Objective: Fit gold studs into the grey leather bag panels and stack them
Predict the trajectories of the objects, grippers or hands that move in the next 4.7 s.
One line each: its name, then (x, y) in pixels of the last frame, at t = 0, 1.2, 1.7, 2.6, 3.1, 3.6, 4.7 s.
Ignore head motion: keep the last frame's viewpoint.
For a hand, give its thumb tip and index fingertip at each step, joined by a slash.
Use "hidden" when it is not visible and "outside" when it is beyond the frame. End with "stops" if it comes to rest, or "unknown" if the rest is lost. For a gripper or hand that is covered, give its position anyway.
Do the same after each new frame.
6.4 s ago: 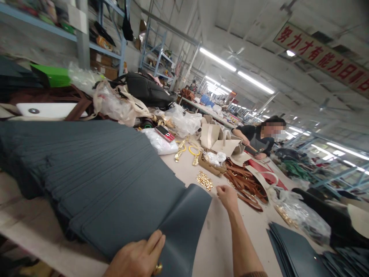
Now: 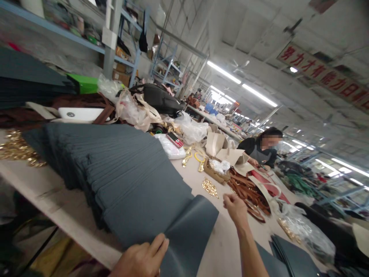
grey leather panel: (186, 237) (181, 249) (183, 245) (264, 271) stops
grey leather panel: (151, 215) (151, 215) (151, 215) (151, 215) (151, 215) (151, 215) (152, 248)
gold stud: hidden (165, 242) (166, 238) outside stops
handful of gold studs: hidden outside outside outside outside (143, 268) hidden
left hand: (142, 267)/(167, 244) (142, 273)/(166, 253) unknown
right hand: (224, 196)/(221, 199) (167, 241)/(167, 241) (198, 249)/(205, 226) outside/(206, 270) outside (149, 268)/(140, 271) (152, 243)/(155, 245)

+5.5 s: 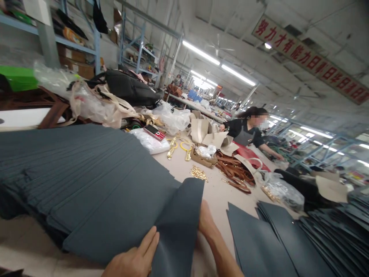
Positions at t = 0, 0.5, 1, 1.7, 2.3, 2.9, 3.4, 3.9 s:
grey leather panel: (176, 229) hidden hidden (168, 241) (171, 242) (183, 237) (267, 251) (250, 232)
gold stud: hidden hidden (208, 182) (153, 237) (154, 235) (164, 238) (270, 266) hidden
right hand: (190, 204)/(186, 206) (199, 183)/(201, 184) (209, 179)/(207, 180) (160, 235)/(154, 242) (155, 236)/(157, 236) (194, 236)/(200, 208) (289, 245)/(289, 234) outside

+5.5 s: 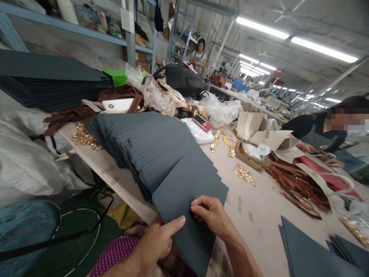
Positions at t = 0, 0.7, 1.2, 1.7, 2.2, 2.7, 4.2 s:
grey leather panel: (189, 209) (209, 213) (211, 216) (213, 218) (216, 221) (220, 220) (323, 266)
left hand: (185, 215)/(182, 223) (183, 231)/(202, 211) unknown
right hand: (192, 207)/(191, 209) (210, 201)/(210, 206) (258, 184)/(254, 183) (262, 182)/(258, 187) (204, 212)/(201, 216) (203, 212)/(201, 216) outside/(325, 275)

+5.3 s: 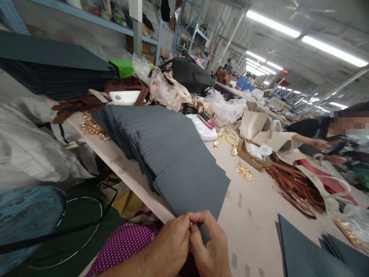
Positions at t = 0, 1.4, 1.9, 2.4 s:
grey leather panel: (193, 189) (205, 212) (215, 211) (224, 211)
left hand: (191, 229)/(199, 232) (185, 228)/(200, 208) unknown
right hand: (196, 225)/(190, 225) (200, 206)/(203, 209) (258, 186)/(255, 183) (257, 182)/(255, 184)

